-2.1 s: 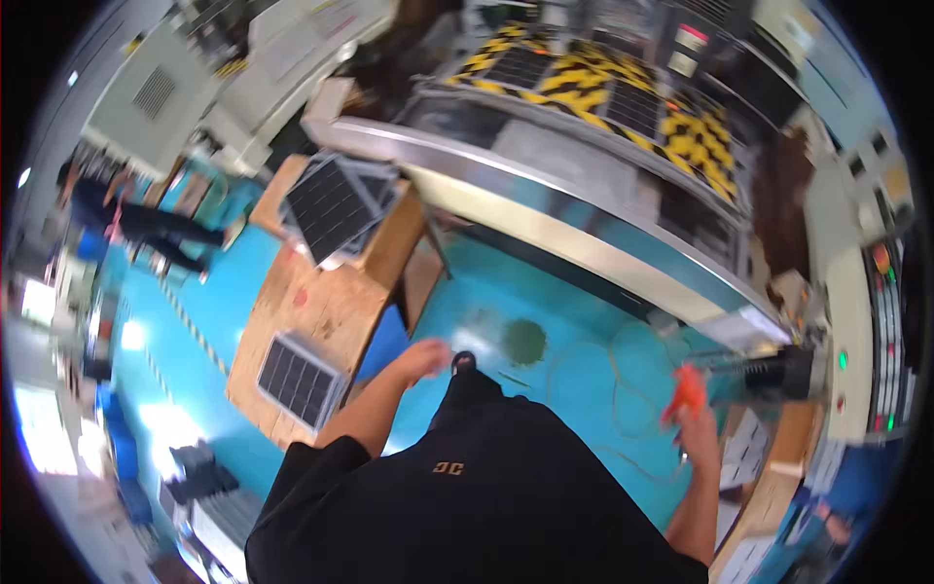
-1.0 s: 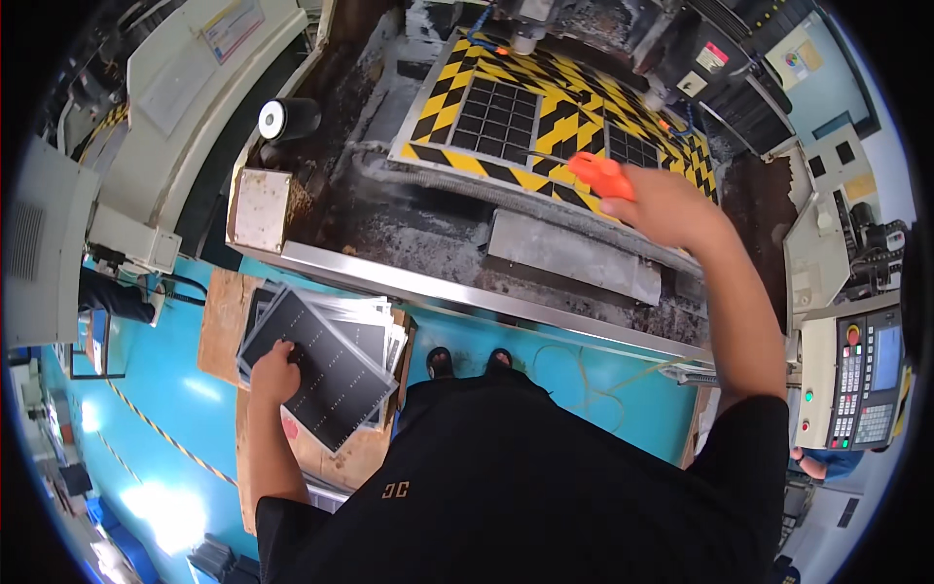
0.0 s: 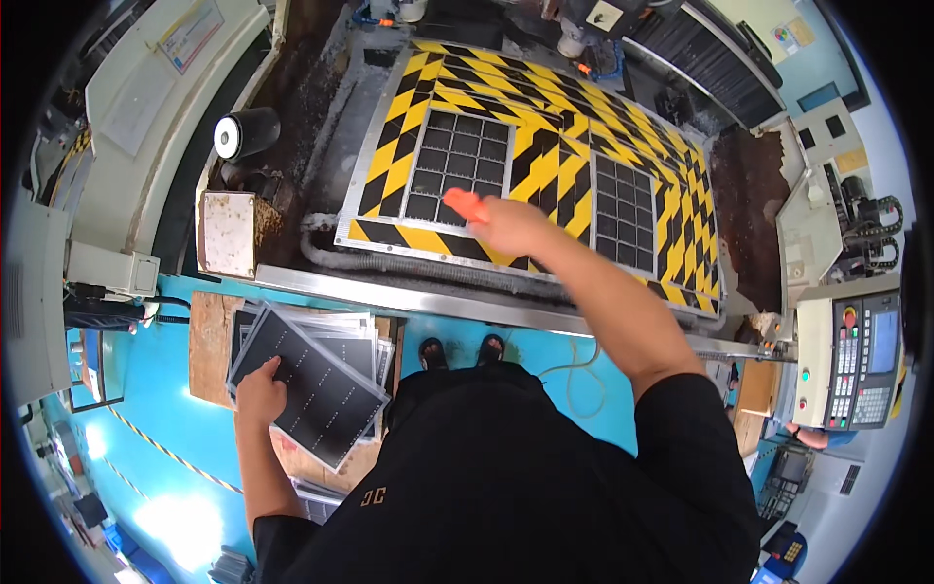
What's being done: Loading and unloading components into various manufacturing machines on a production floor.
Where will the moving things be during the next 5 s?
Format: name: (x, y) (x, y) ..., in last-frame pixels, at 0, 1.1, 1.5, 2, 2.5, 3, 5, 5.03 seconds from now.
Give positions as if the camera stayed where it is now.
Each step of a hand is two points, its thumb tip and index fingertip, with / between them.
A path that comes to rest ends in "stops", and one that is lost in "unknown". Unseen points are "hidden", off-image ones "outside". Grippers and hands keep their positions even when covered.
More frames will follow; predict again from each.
orange air blow gun: (466, 204) (551, 181) (636, 186) (670, 275) (669, 295) (628, 250) (728, 357) (728, 357)
left hand: (273, 382)/(276, 356) (277, 383)/(275, 358) (278, 383)/(276, 357) (280, 377)/(276, 352) (285, 370)/(274, 339) (284, 373)/(271, 343) (410, 212)/(399, 214) (416, 201)/(399, 206)
right hand: (480, 217)/(494, 212) (560, 206)/(581, 195) (675, 216)/(686, 189) (694, 305)/(705, 292) (672, 314)/(688, 314) (638, 262)/(652, 268) (678, 251)/(682, 256) (667, 248)/(670, 258)

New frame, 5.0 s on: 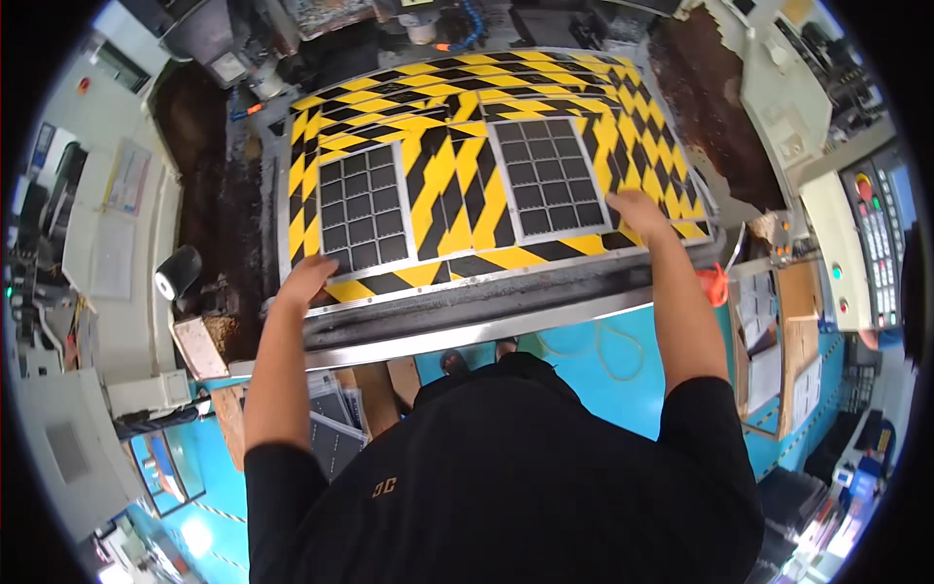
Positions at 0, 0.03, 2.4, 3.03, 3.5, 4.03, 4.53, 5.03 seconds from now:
orange air blow gun: (712, 285) (712, 285) (664, 220) (520, 382) (409, 171) (383, 310) (518, 284) (619, 259)
black panel with cut grid: (362, 209) (360, 212) (395, 558) (419, 549) stops
left hand: (317, 287)/(316, 289) (322, 272)/(317, 280) (429, 552)/(421, 546) (314, 459)/(300, 449) (311, 437)/(285, 431) stops
right hand: (600, 191)/(611, 192) (591, 193)/(601, 201) (658, 275)/(656, 258) (536, 429)/(547, 403) (419, 196)/(442, 186) (411, 319)/(424, 298) (542, 306)/(559, 285) (634, 283)/(651, 273)

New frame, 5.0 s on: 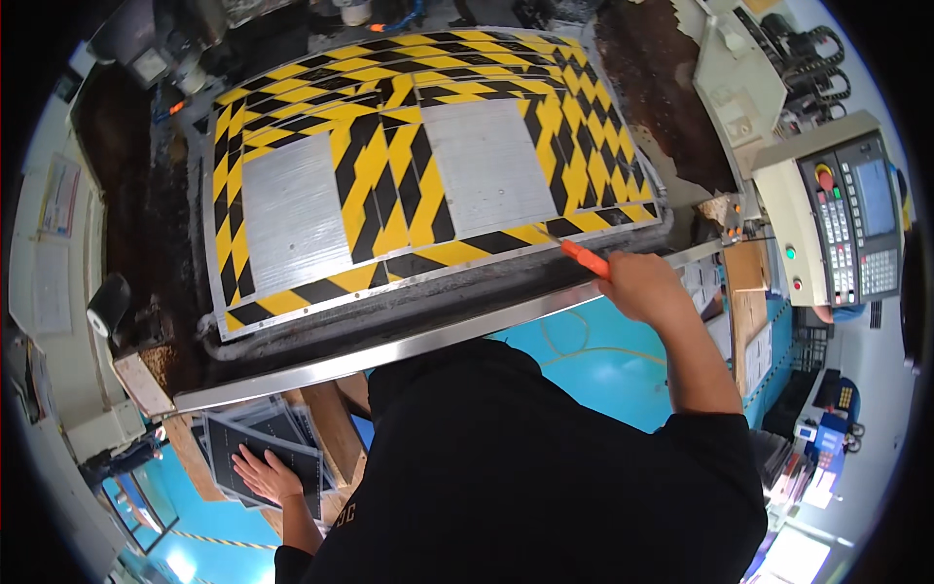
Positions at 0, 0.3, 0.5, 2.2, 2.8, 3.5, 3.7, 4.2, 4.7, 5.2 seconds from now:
orange air blow gun: (585, 258) (571, 252) (503, 210) (673, 274) stops
black panel with white dashes: (264, 463) (264, 463) (264, 463) (264, 463) (269, 460) (294, 300) (310, 285) (303, 194) (308, 214) (307, 215)
left hand: (265, 451)/(240, 446) (264, 450)/(239, 445) (265, 452)/(240, 447) (286, 498)/(283, 498) (301, 535)/(287, 518) (266, 383)/(264, 357) (263, 351)/(263, 329) (244, 240)/(255, 223) (255, 283)/(258, 235) unknown
right hand: (602, 284)/(620, 275) (577, 274)/(598, 264) (511, 238)/(535, 228) (582, 369)/(589, 363) (318, 474)/(303, 457) (541, 167)/(537, 163) (548, 167)/(545, 166) (379, 197)/(382, 201) (343, 229)/(351, 224) (345, 231)/(353, 227)

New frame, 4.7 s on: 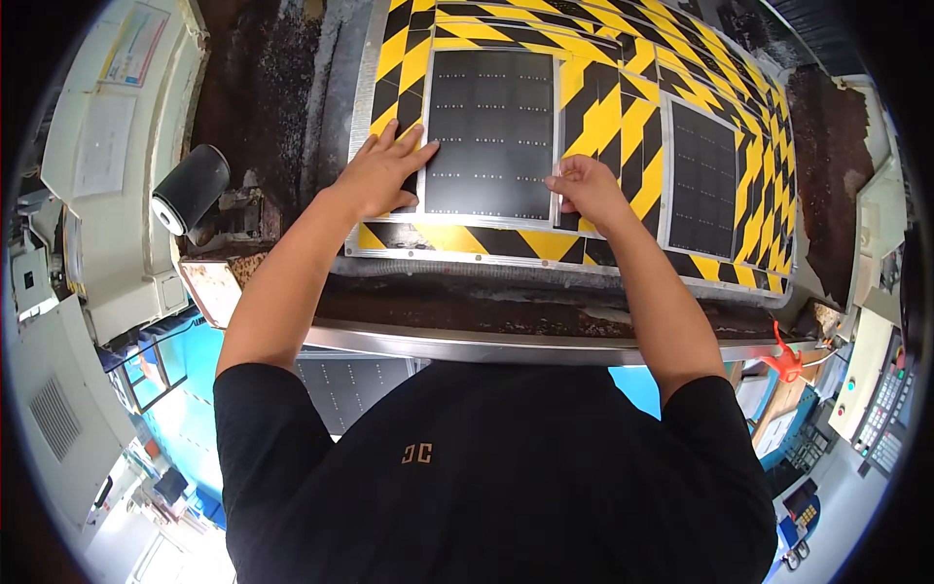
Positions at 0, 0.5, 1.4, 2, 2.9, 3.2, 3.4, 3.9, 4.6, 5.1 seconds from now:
right hand: (547, 179)/(554, 176) (546, 181)/(554, 180) (546, 180)/(556, 181) (547, 182)/(557, 184) (545, 182)/(557, 184) (546, 179)/(559, 184) (540, 183)/(570, 135) (537, 189)/(564, 144) (746, 198)/(743, 194) (737, 209)/(731, 199)

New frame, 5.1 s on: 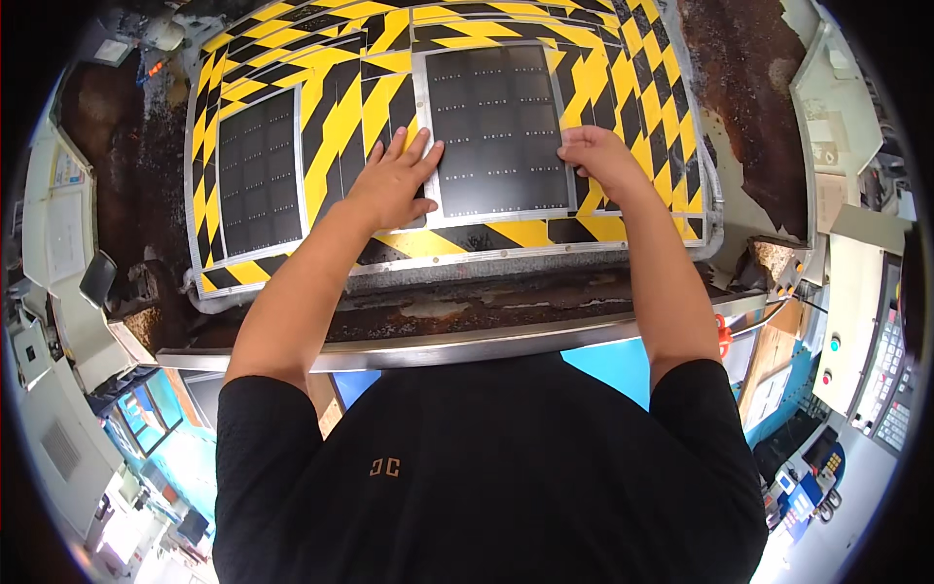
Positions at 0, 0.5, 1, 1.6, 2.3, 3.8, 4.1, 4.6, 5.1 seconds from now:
orange air blow gun: (722, 336) (722, 336) (722, 336) (722, 336) (722, 336) (681, 337) (596, 278) (523, 446) (575, 469)
right hand: (559, 148)/(559, 138) (548, 154)/(557, 145) (549, 155)/(557, 145) (549, 155)/(557, 147) (548, 154)/(556, 145) (669, 335)/(692, 301) (594, 320)/(614, 292) (519, 453)/(543, 430) (500, 496)/(512, 481)

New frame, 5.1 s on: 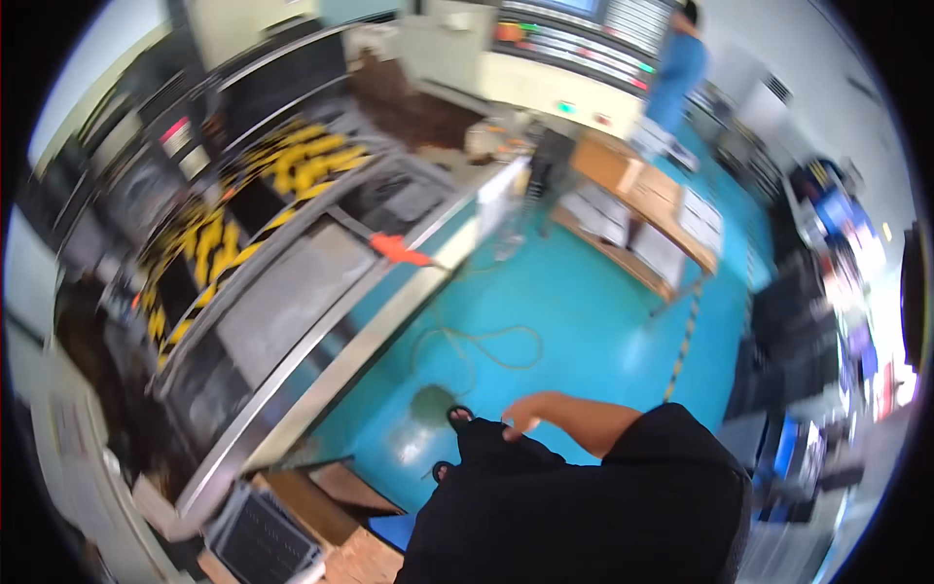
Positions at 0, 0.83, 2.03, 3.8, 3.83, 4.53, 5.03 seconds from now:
left hand: (368, 528)/(363, 526) (629, 463)/(622, 465) (729, 338)/(720, 339) (782, 399)/(774, 404) (783, 406)/(776, 411) (767, 454)/(758, 462) (738, 493)/(731, 495)
right hand: (503, 429)/(507, 413) (699, 493)/(694, 503) (768, 390)/(767, 397) (754, 309)/(752, 307) (756, 315)/(753, 313) (714, 376)/(707, 371) (675, 524)/(666, 523)

